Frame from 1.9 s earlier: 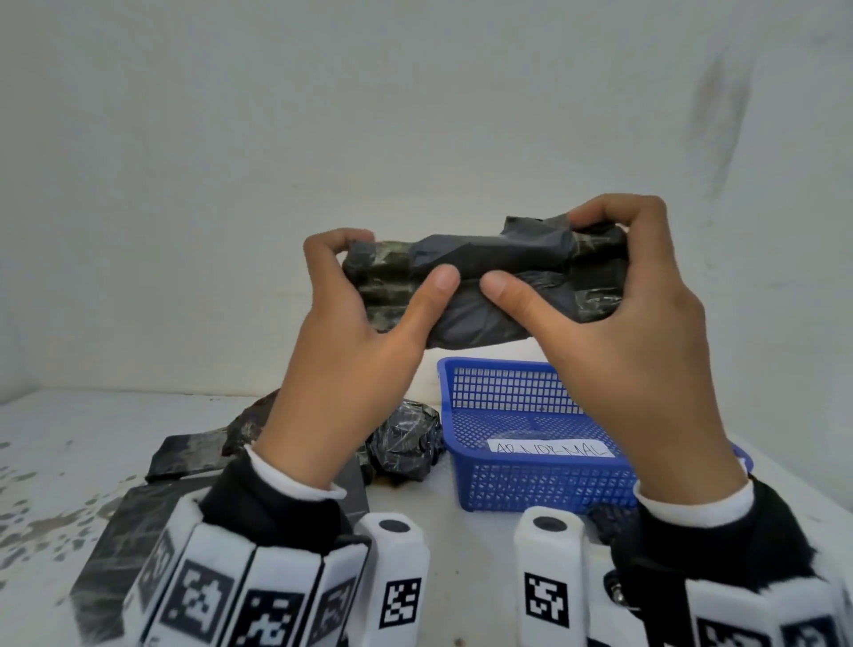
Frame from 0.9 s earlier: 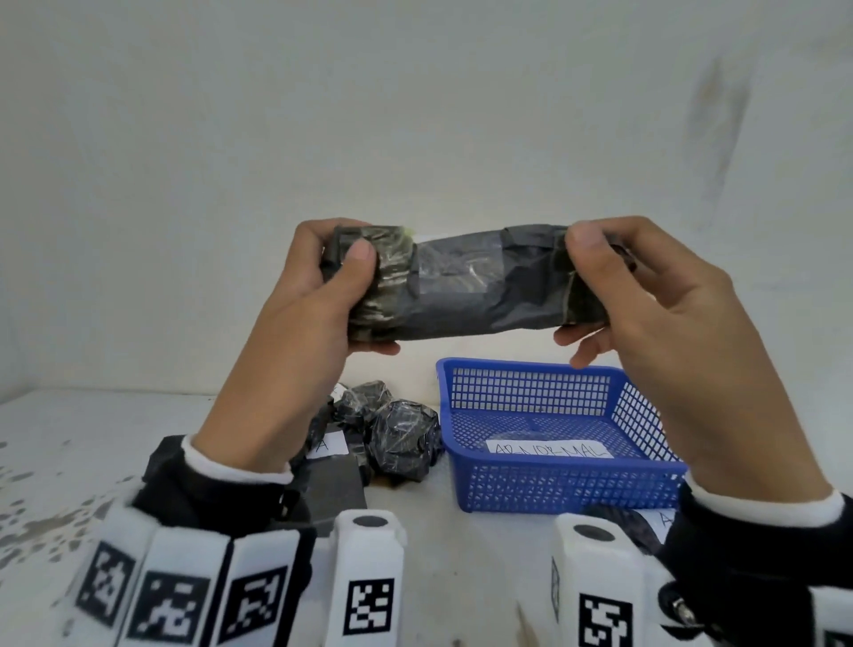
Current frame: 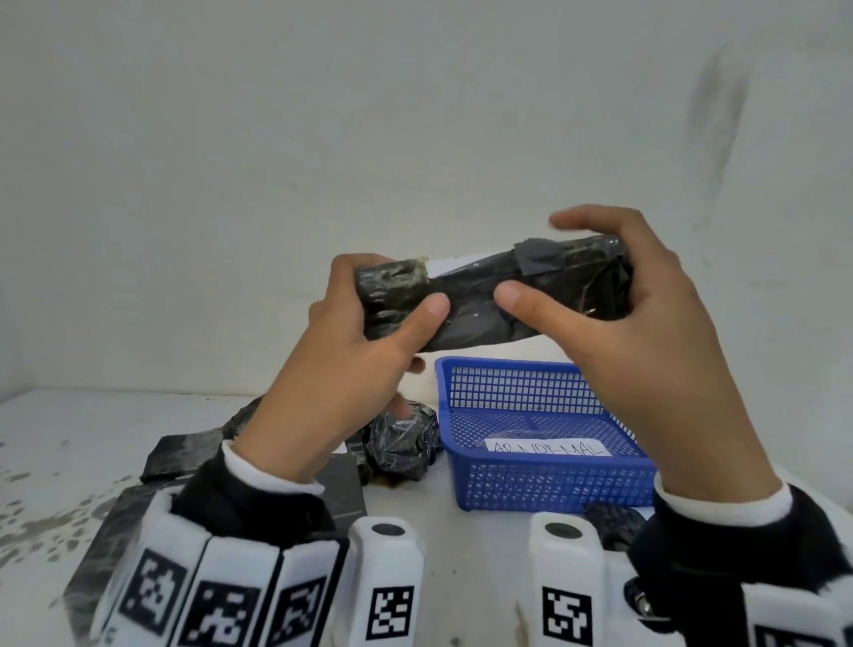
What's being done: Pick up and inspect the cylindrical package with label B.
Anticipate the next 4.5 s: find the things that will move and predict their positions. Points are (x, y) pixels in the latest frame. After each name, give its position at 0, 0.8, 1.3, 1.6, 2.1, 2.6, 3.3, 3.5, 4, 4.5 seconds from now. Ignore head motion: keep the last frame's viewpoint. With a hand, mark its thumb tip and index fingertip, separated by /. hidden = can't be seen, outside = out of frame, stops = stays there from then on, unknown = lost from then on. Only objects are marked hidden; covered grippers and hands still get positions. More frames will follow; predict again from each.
black cylindrical package with white label B: (490, 293) (461, 279) (478, 282) (486, 287) (477, 284) (462, 287) (469, 331) (477, 341) (474, 329) (493, 300)
left hand: (449, 288)/(412, 264) (392, 247)/(384, 236) (397, 245)/(397, 219) (456, 284)/(400, 219) (459, 290)/(386, 230) (386, 245)/(397, 252) (411, 252)/(402, 236) (431, 269)/(426, 241) (469, 310)/(453, 248) (475, 284)/(482, 243)
right hand: (503, 286)/(546, 222) (545, 253)/(549, 190) (554, 238)/(572, 218) (511, 273)/(562, 216) (517, 263)/(551, 231) (541, 253)/(529, 237) (482, 310)/(479, 304) (491, 294)/(482, 276) (521, 278)/(498, 284) (492, 291)/(484, 273)

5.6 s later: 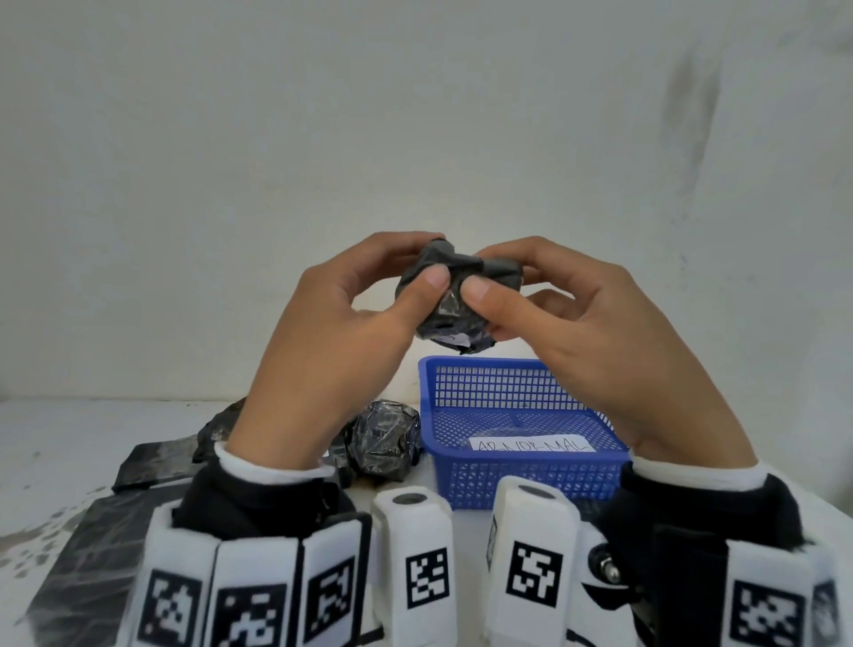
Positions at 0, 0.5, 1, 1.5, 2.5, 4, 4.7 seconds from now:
black cylindrical package with white label B: (460, 296) (448, 296) (460, 279) (469, 304) (451, 331) (459, 271) (466, 307)
left hand: (457, 265)/(462, 245) (444, 318)/(407, 258) (445, 299)/(437, 239) (460, 298)/(448, 248) (462, 289)/(452, 241) (452, 293)/(453, 249) (450, 285)/(435, 259)
right hand: (460, 283)/(457, 274) (460, 316)/(455, 239) (462, 303)/(495, 194) (472, 290)/(477, 244) (460, 288)/(458, 248) (473, 292)/(492, 245) (469, 290)/(481, 260)

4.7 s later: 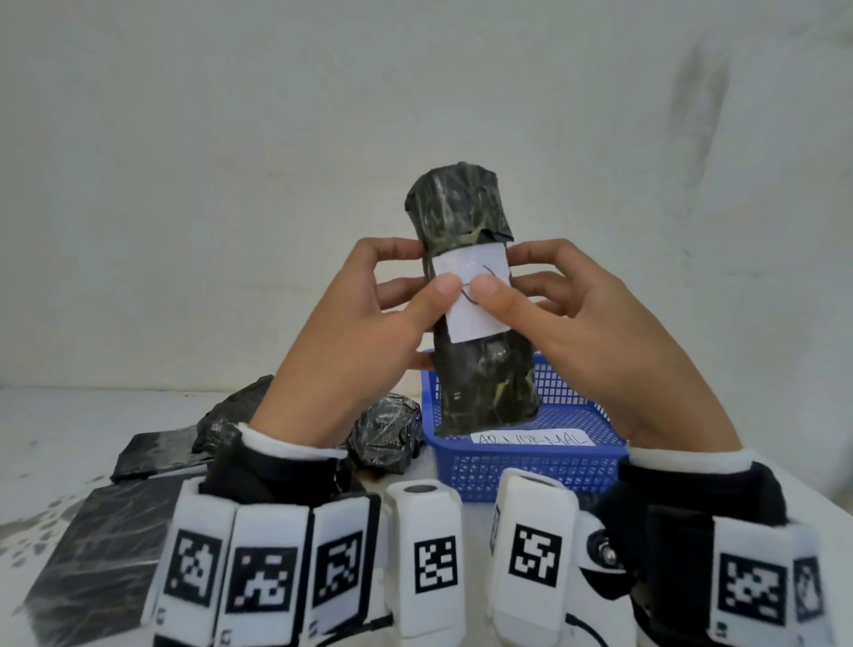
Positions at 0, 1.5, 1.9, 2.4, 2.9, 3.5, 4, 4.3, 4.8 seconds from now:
black cylindrical package with white label B: (473, 297) (464, 295) (474, 298) (447, 250) (450, 265) (453, 283) (464, 284) (483, 311) (589, 415)
left hand: (457, 274)/(441, 248) (444, 255)/(466, 238) (503, 311)/(480, 247) (364, 202)/(351, 195) (437, 258)/(363, 210) (425, 253)/(361, 233) (446, 267)/(371, 223) (458, 273)/(372, 227) (484, 440)/(450, 391)
right hand: (477, 279)/(489, 250) (479, 257)/(477, 258) (489, 238)/(481, 255) (531, 273)/(545, 193) (489, 274)/(531, 199) (504, 253)/(533, 237) (534, 249)/(526, 214) (571, 316)/(566, 275) (637, 389)/(640, 381)

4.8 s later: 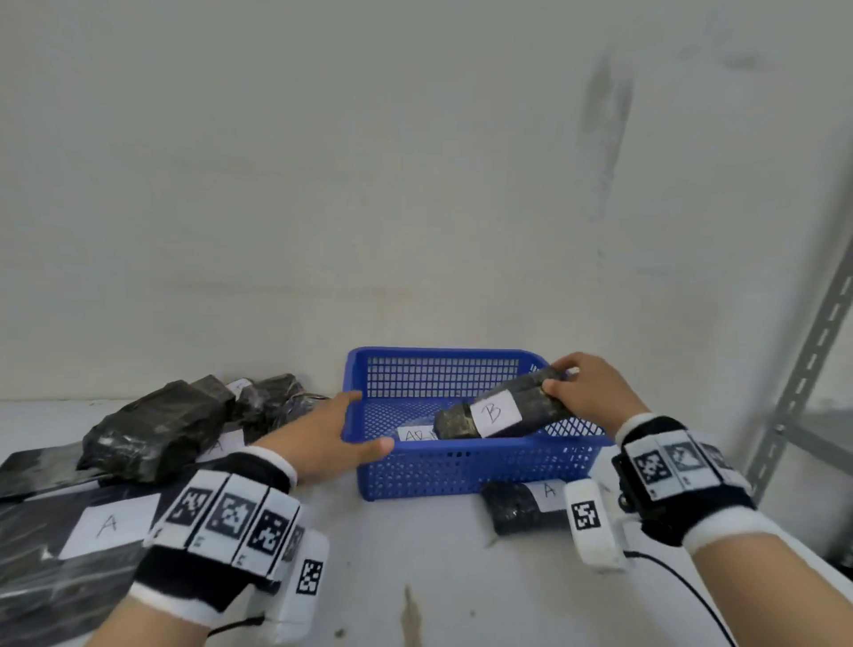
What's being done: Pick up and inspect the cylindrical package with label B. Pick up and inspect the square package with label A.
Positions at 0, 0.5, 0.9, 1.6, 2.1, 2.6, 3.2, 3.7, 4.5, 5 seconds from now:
black cylindrical package with white label B: (504, 408) (521, 443) (517, 456) hidden hidden hidden hidden hidden hidden hidden
black square package with yellow label A: (156, 430) (156, 430) (156, 430) (156, 430) (179, 419) (246, 306) (309, 273) (316, 270) (328, 275) (333, 276)
left hand: (394, 439)/(367, 391) (396, 450)/(364, 398) (396, 451)/(374, 403) (282, 423)/(267, 445) (189, 466)/(155, 407) (116, 243)/(194, 300) (202, 262)/(215, 206) (262, 305)/(233, 215) (274, 289)/(242, 231) (296, 288)/(253, 223)
right hand: (544, 382)/(549, 374) (562, 431)/(555, 421) (570, 425)/(556, 434) (444, 413)/(441, 423) (406, 429)/(403, 426) (356, 340)/(360, 245) (363, 278)/(378, 214) (358, 296)/(380, 217) (348, 289)/(367, 227) (326, 288)/(363, 234)

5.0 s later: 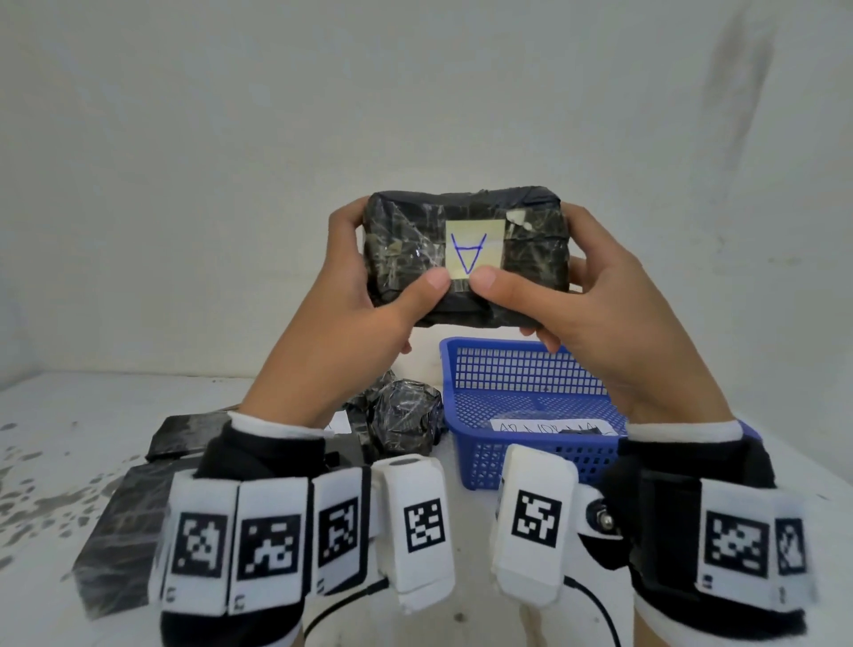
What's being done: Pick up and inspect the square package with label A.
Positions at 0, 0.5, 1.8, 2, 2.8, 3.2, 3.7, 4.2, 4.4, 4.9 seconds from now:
black square package with yellow label A: (465, 256) (465, 256) (458, 246) (453, 247) (465, 252) (457, 251) (456, 273) (454, 249) (453, 252) (421, 248)
left hand: (443, 265)/(401, 202) (410, 235)/(399, 210) (429, 229)/(412, 219) (395, 222)/(409, 216) (464, 261)/(403, 201) (409, 246)/(399, 211) (405, 226)/(394, 214) (448, 259)/(398, 224) (445, 246)/(401, 212) (404, 254)/(363, 191)
right hand: (477, 264)/(505, 211) (506, 238)/(503, 204) (507, 238)/(509, 173) (512, 233)/(513, 187) (483, 279)/(526, 155) (502, 241)/(510, 167) (504, 213)/(502, 237) (474, 260)/(507, 161) (475, 253)/(503, 172) (495, 232)/(487, 180)

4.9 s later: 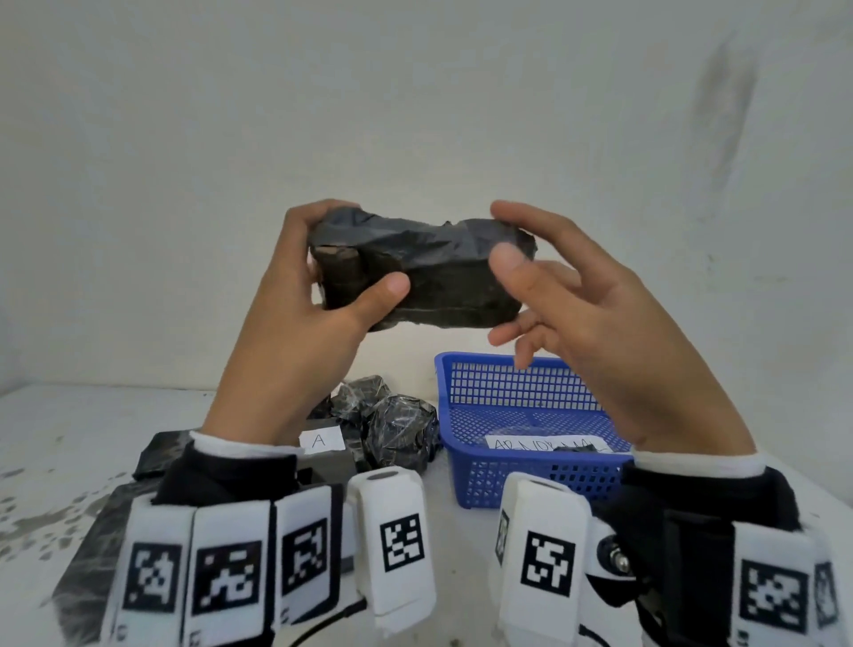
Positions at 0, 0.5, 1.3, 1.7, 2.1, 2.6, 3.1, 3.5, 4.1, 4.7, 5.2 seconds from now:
black square package with yellow label A: (421, 269) (444, 271) (460, 287) (448, 277) (447, 288) (458, 299) (451, 297) (459, 303) (460, 280) (461, 287) (434, 304)
left hand: (403, 274)/(364, 211) (391, 241)/(403, 242) (412, 217)/(431, 270) (433, 289)/(393, 226) (391, 251)/(389, 242) (450, 294)/(417, 259) (441, 262)/(410, 267) (386, 223)/(400, 257) (416, 249)/(425, 265) (436, 306)/(419, 263) (451, 299)/(415, 237)
right hand: (495, 255)/(486, 203) (517, 236)/(501, 231) (469, 287)/(489, 237) (511, 273)/(510, 202) (515, 260)/(490, 233) (499, 248)/(487, 254) (472, 279)/(476, 260) (499, 255)/(487, 218) (517, 244)/(506, 236) (474, 270)/(490, 262) (502, 234)/(470, 244)

